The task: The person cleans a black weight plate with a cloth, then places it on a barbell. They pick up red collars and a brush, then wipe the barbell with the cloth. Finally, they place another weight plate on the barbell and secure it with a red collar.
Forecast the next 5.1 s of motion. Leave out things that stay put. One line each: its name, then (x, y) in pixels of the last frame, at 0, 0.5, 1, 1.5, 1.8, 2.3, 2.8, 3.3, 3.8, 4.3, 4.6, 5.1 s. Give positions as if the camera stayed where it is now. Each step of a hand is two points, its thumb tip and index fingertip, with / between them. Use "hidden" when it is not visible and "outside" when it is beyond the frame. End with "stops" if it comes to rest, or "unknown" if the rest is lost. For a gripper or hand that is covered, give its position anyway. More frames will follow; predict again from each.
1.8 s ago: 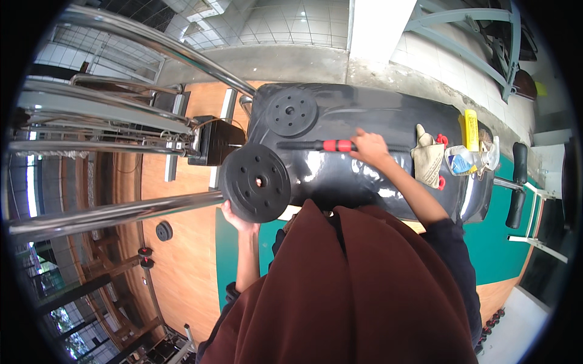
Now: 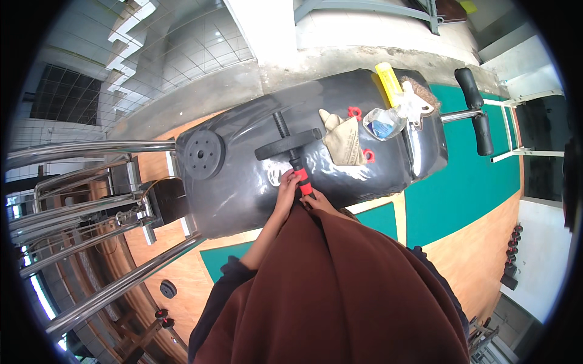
large black weight plate: (288, 144) (288, 158) (297, 158) (304, 154) stops
red screw collar: (354, 113) (354, 113) (354, 113) (343, 99) (333, 87) (296, 105) (298, 106) (299, 110) (299, 113) stops
left hand: (292, 172)/(288, 171) (303, 164)/(305, 165) (314, 166)/(314, 172) (315, 166)/(312, 170) stops
right hand: (301, 197)/(300, 194) (304, 169)/(296, 150) (315, 167)/(306, 151) (347, 106)/(351, 96) (327, 88)/(327, 79) (300, 105)/(294, 101) (300, 92)/(298, 93) (320, 89)/(320, 88) (308, 97)/(314, 93) (305, 102)/(311, 97) (289, 114)/(295, 105) (286, 117)/(285, 104)

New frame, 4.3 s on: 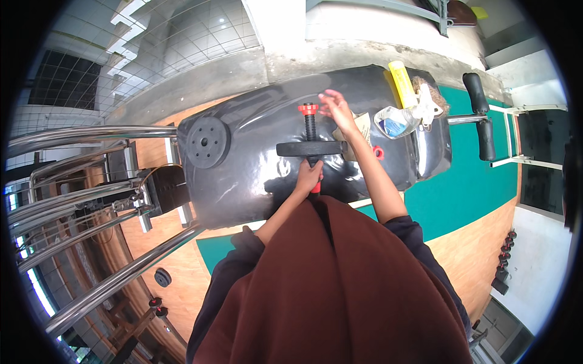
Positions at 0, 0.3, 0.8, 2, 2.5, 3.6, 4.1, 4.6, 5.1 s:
right hand: (318, 98)/(323, 92) (301, 108)/(306, 100) (297, 111)/(296, 97) (306, 103)/(306, 95) (311, 102)/(310, 97) (299, 111)/(313, 84) (304, 103)/(314, 86) (305, 106)/(309, 94) (304, 102)/(313, 90)

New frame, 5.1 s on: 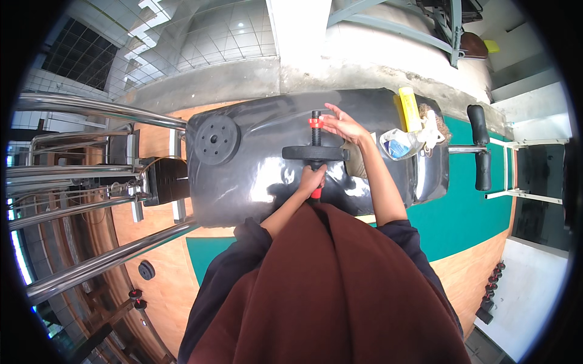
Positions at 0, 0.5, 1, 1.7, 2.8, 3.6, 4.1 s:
right hand: (317, 115)/(325, 105) (313, 119)/(320, 105) (315, 119)/(321, 100) (313, 120)/(326, 103) (319, 118)/(318, 107) (305, 132)/(327, 111) (316, 123)/(309, 114)

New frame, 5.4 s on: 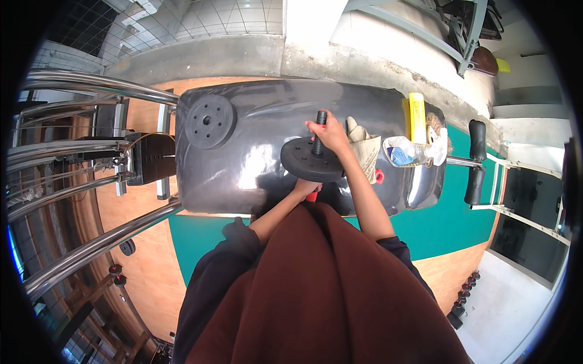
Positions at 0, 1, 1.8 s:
right hand: (306, 123)/(317, 115) (309, 114)/(315, 105) (327, 133)/(317, 123)

